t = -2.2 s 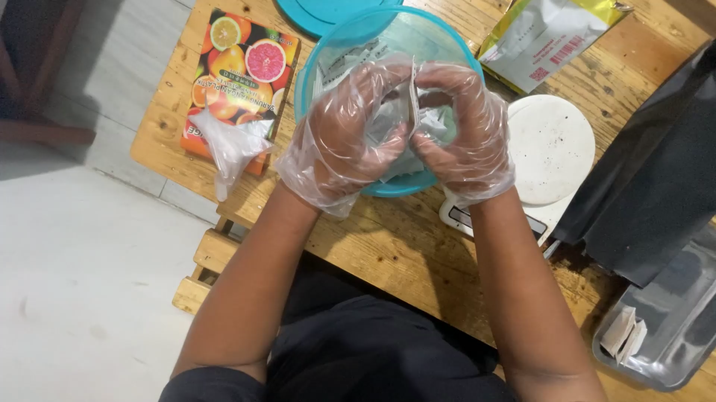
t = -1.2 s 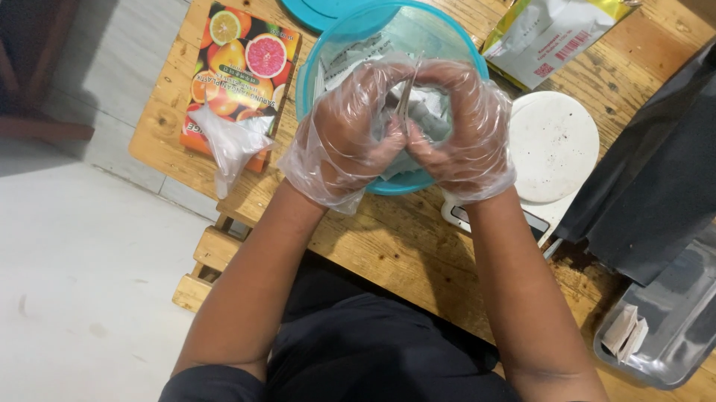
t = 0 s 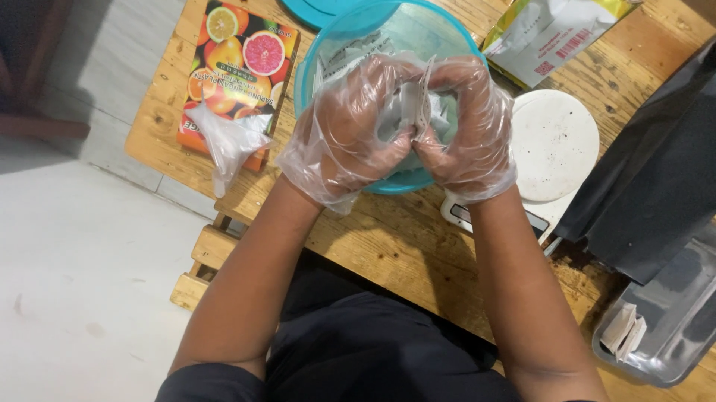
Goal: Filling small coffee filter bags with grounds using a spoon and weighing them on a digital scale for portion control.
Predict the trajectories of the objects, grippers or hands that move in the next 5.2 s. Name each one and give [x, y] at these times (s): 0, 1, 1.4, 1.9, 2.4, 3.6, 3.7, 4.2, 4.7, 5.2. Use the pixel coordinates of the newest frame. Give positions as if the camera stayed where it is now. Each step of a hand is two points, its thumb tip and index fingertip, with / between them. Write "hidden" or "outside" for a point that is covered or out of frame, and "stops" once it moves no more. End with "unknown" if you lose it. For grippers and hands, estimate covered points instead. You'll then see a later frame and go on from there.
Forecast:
white paper coffee filter bag: [418, 103] [418, 108] [416, 109] [419, 112] [420, 109] [504, 141] [535, 154] [622, 231] [572, 265] [566, 287]
left hand: [402, 127]/[405, 108] [395, 118]/[401, 75] [388, 110]/[379, 55] [400, 99]/[343, 77] [398, 118]/[391, 74] [483, 135]/[498, 104] [513, 149]/[525, 121] [606, 238]/[621, 209] [576, 279]/[578, 248] [564, 291]/[568, 267]
right hand: [424, 110]/[427, 83] [420, 108]/[427, 90] [423, 117]/[436, 94] [422, 109]/[437, 92] [426, 112]/[443, 93] [500, 147]/[525, 119] [531, 164]/[561, 133] [622, 242]/[650, 223] [566, 264]/[589, 253] [605, 288]/[610, 287]

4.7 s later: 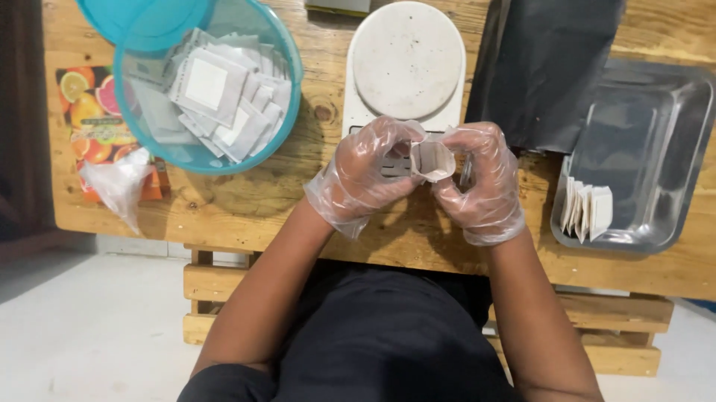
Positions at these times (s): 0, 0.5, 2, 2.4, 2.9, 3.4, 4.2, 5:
white paper coffee filter bag: [432, 160] [443, 184] [494, 158] [488, 148] [486, 149] [481, 173] [454, 174] [480, 165]
long metal spoon: [469, 155] [469, 155] [525, 154] [522, 158] [519, 163] [515, 167] [528, 214] [509, 191]
left hand: [436, 171]/[423, 140] [443, 189]/[434, 164] [483, 163]/[487, 136] [479, 156]/[481, 124] [474, 153]/[476, 124] [467, 179]/[475, 150] [436, 173]/[444, 149] [458, 166]/[470, 137]
right hand: [433, 161]/[445, 141] [520, 171]/[523, 168] [522, 166]/[527, 160] [517, 155]/[518, 151] [510, 150]/[507, 147] [528, 189]/[518, 187] [563, 251]/[550, 245] [531, 200]/[524, 202]

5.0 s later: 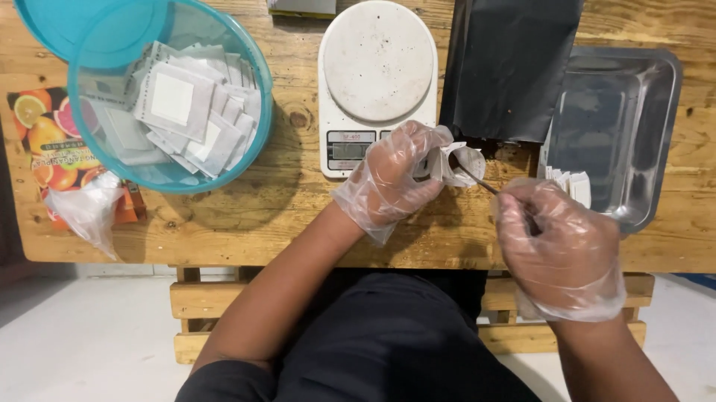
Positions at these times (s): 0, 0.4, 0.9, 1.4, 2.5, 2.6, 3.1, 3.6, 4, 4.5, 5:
white paper coffee filter bag: [460, 164] [446, 158] [451, 161] [449, 160] [448, 157] [449, 157] [442, 156] [442, 134] [429, 132] [429, 137] [440, 140]
long metal spoon: [490, 189] [491, 184] [491, 178] [542, 179] [496, 169] [501, 174] [519, 199] [489, 169] [434, 140] [558, 198] [517, 174]
left hand: [438, 166]/[447, 138] [433, 169]/[443, 141] [430, 160]/[436, 137] [428, 162]/[432, 138] [431, 159]/[436, 136] [430, 159]/[438, 138] [426, 162]/[429, 137] [418, 144]/[420, 118] [412, 140]/[414, 111] [409, 141]/[416, 109] [425, 147]/[423, 120]
right hand: [512, 196]/[505, 198] [460, 164]/[447, 164] [492, 199]/[525, 182] [578, 189]/[559, 196] [507, 176]/[513, 178] [515, 180]/[518, 183] [540, 211]/[540, 212] [484, 164]/[489, 163] [452, 156]/[437, 147] [562, 195]/[549, 196] [525, 180]/[522, 176]

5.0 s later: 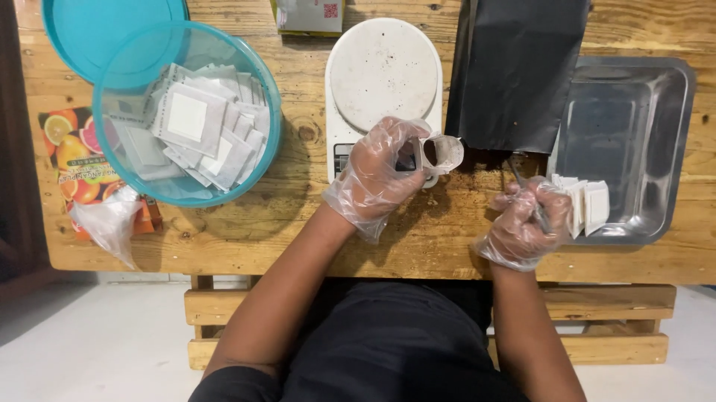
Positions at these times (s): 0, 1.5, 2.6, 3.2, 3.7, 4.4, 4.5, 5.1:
white paper coffee filter bag: [442, 153] [448, 160] [441, 155] [443, 152] [448, 174] [416, 156] [409, 148] [388, 89]
long metal spoon: [522, 184] [478, 188] [540, 183] [468, 171] hidden hidden hidden hidden
left hand: [427, 160]/[425, 133] [429, 162]/[432, 138] [418, 163]/[423, 137] [421, 164]/[426, 136] [422, 166]/[441, 146] [389, 142]/[397, 149] [379, 136]/[386, 145] [351, 76]/[357, 73]
right hand: [531, 190]/[528, 186] [478, 189]/[471, 188] [570, 186]/[567, 186] [466, 179]/[475, 164] [436, 184]/[464, 148] [429, 154]/[441, 149] [423, 145]/[434, 139] [413, 89]/[419, 83]

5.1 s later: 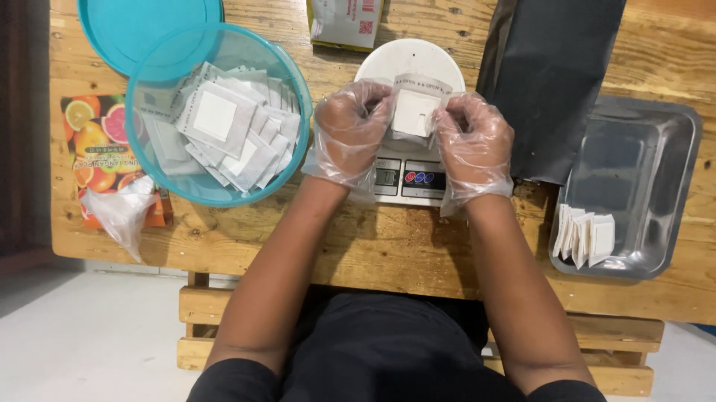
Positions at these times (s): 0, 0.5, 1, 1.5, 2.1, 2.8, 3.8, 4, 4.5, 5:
white paper coffee filter bag: [416, 109] [408, 100] [407, 102] [407, 102] [407, 102] [411, 101] [457, 158] [467, 167] [469, 178] [476, 183]
long metal spoon: hidden hidden hidden hidden hidden hidden hidden hidden [486, 211] [468, 217]
left hand: [383, 94]/[390, 92] [386, 80]/[384, 86] [392, 94]/[382, 76] [384, 112]/[371, 97] [380, 102]/[375, 82] [383, 98]/[388, 76] [461, 182]/[457, 143] [481, 190]/[476, 145] [484, 174]/[479, 156] [491, 179]/[483, 165]
right hand: [440, 112]/[446, 107] [435, 96]/[436, 92] [449, 97]/[448, 93] [450, 106]/[450, 101] [445, 98]/[443, 94] [404, 108]/[425, 94] [446, 178]/[484, 149] [457, 184]/[494, 158] [508, 203]/[524, 187] [472, 197]/[488, 204]

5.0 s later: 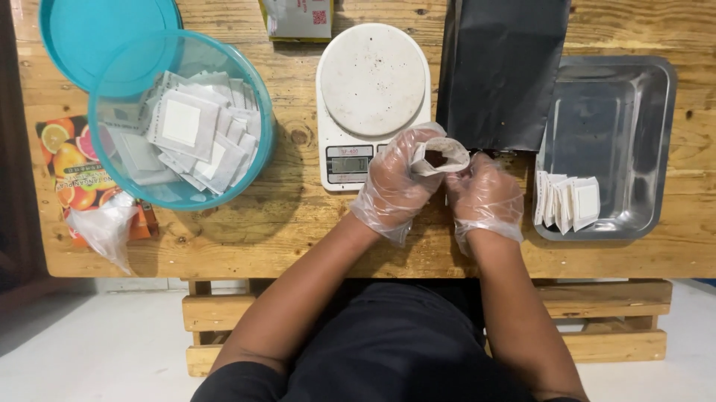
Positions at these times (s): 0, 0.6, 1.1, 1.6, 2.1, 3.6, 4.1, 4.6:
white paper coffee filter bag: [441, 156] [438, 155] [425, 148] [431, 152] [431, 155] [439, 140] stops
long metal spoon: [450, 194] [478, 163] [516, 209] [477, 193] [466, 187] [508, 157] [514, 158] [495, 167]
left hand: [454, 150]/[444, 137] [458, 149]/[449, 138] [423, 150]/[433, 136] [417, 155]/[429, 133] [414, 161]/[428, 131] [429, 141]/[437, 119] [433, 145]/[439, 121] [440, 138]/[438, 116]
right hand: [451, 174]/[468, 179] [479, 192]/[482, 196] [522, 247]/[530, 256] [494, 225]/[499, 227] [481, 197]/[478, 188] [548, 180]/[528, 156] [538, 161]/[527, 159] [519, 194]/[517, 162]

